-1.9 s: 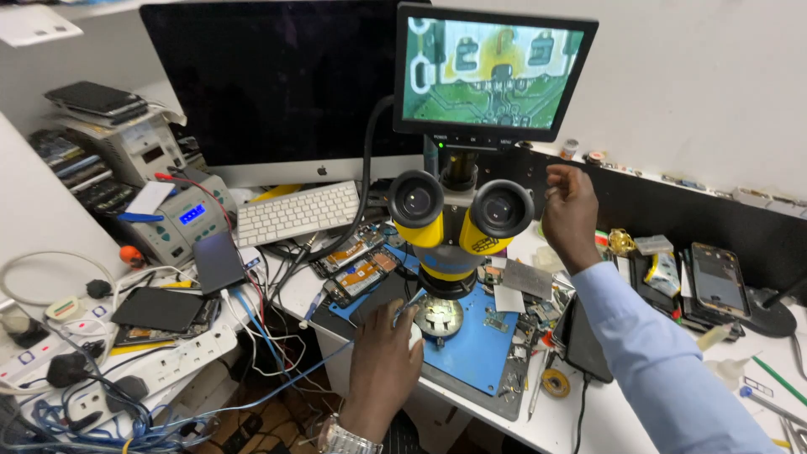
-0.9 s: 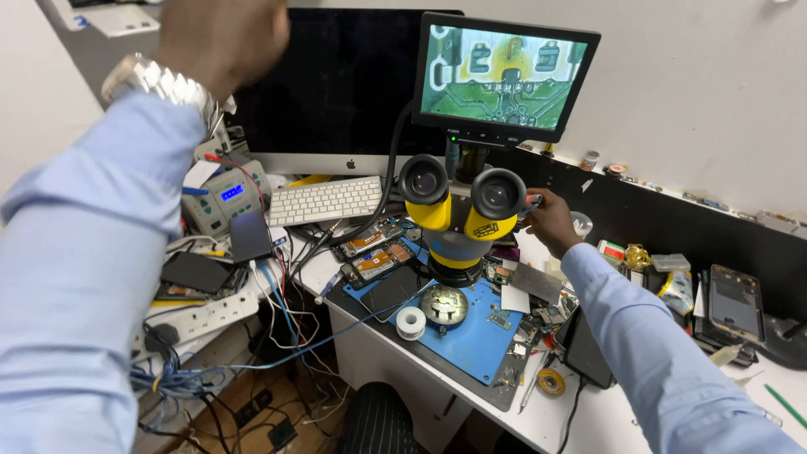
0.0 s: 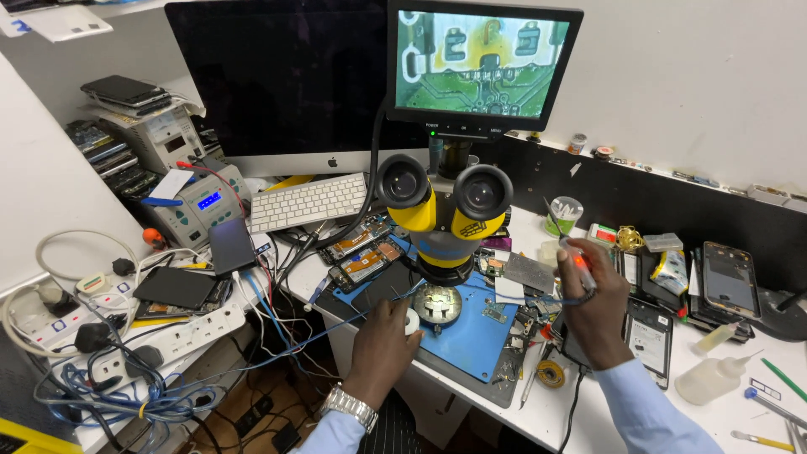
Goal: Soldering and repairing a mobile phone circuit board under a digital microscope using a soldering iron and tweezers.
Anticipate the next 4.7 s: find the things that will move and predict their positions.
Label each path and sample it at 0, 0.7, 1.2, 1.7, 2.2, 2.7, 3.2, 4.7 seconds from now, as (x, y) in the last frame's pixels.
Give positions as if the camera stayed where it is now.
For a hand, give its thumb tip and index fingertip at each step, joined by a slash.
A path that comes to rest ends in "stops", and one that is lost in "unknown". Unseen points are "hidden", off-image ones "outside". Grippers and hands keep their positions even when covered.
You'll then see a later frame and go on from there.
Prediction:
soldering iron with red light and blue cord: (577, 262) (556, 219) (549, 231) (580, 255) (589, 345) (597, 385) (590, 368) (555, 347)
small white solder wire spool: (411, 322) (411, 322) (411, 322) (411, 322) (411, 322) (411, 322) (411, 322) (452, 352)
left hand: (421, 334)/(408, 305) (408, 279)/(409, 284) (406, 274)/(404, 277) (397, 278)/(404, 266) (368, 346)/(379, 339) outside (391, 351)/(386, 325) (482, 346)/(482, 346)
right hand: (563, 254)/(567, 246) (537, 216)/(542, 206) (527, 232)/(537, 218) (565, 253)/(562, 239) (569, 341)/(568, 314) (577, 380)/(580, 350) (570, 358)/(566, 343) (509, 341)/(543, 316)

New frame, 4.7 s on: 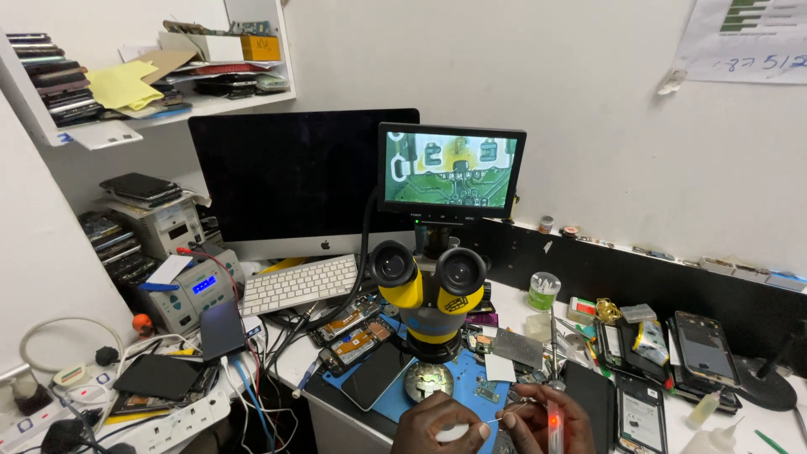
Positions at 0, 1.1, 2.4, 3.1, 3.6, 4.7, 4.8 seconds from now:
soldering iron with red light and blue cord: (554, 421) (540, 424) (515, 392) (475, 398) (477, 399) (523, 383) (521, 383)
small white solder wire spool: (451, 433) (399, 398) (412, 399) stops
left hand: (482, 422)/(482, 423) (418, 388)/(413, 396) (421, 393)/(422, 395) stops
right hand: (508, 417)/(538, 388) (518, 401)/(518, 403) (498, 374)/(495, 370) (456, 393)/(460, 374) (455, 395)/(461, 376) (512, 369)/(501, 372) (509, 370)/(502, 372)

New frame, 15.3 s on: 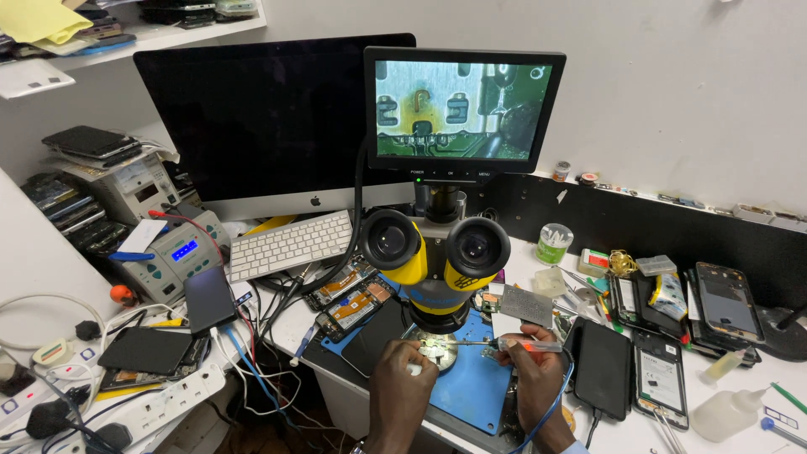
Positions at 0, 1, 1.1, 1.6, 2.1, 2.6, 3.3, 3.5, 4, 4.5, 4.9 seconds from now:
soldering iron with red light and blue cord: (522, 346) (522, 346) (522, 345) (522, 345) (524, 345) (535, 341) (510, 356) (482, 367) (472, 353) (473, 349) (470, 340)
small white solder wire spool: (414, 368) (413, 369) (413, 369) (409, 369) (409, 370) (407, 369) (397, 361) (397, 358) (404, 365) stops
right hand: (512, 339)/(519, 330) (511, 338)/(519, 329) (511, 339)/(519, 329) (511, 338)/(519, 329) (511, 337)/(521, 329) (524, 332)/(523, 331) (497, 355)/(493, 335) (460, 369)/(466, 352) (443, 366)/(459, 339) (444, 363)/(459, 333) (441, 359)/(455, 330)

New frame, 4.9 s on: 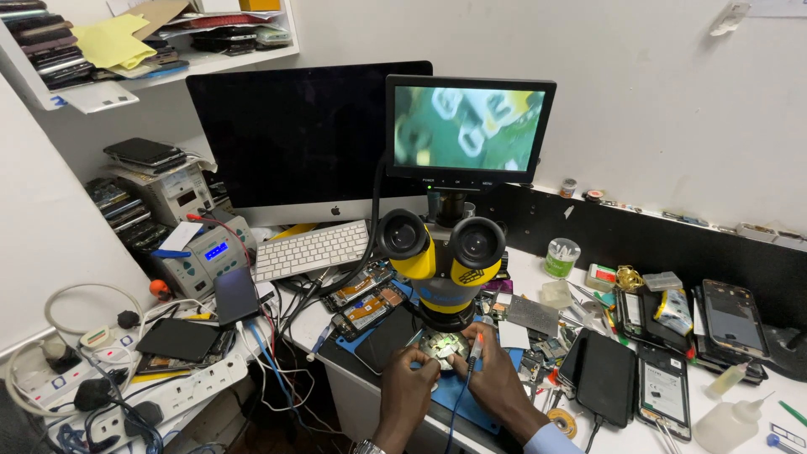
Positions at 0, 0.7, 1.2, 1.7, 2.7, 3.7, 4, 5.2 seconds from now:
soldering iron with red light and blue cord: (478, 342) (479, 338) (510, 367) (514, 383) stops
small white solder wire spool: (415, 366) (411, 368) (408, 360) (411, 355) (410, 350) hidden hidden hidden
left hand: (436, 363)/(436, 377) (431, 363)/(433, 376) (428, 359)/(428, 369) (430, 356)/(428, 366) (429, 346)/(426, 358) (426, 349)/(417, 362) (427, 350)/(410, 362) (430, 348)/(422, 361)
right hand: (450, 358)/(464, 332) (458, 343)/(465, 324) (504, 368)/(500, 349) (499, 372)/(505, 370) stops

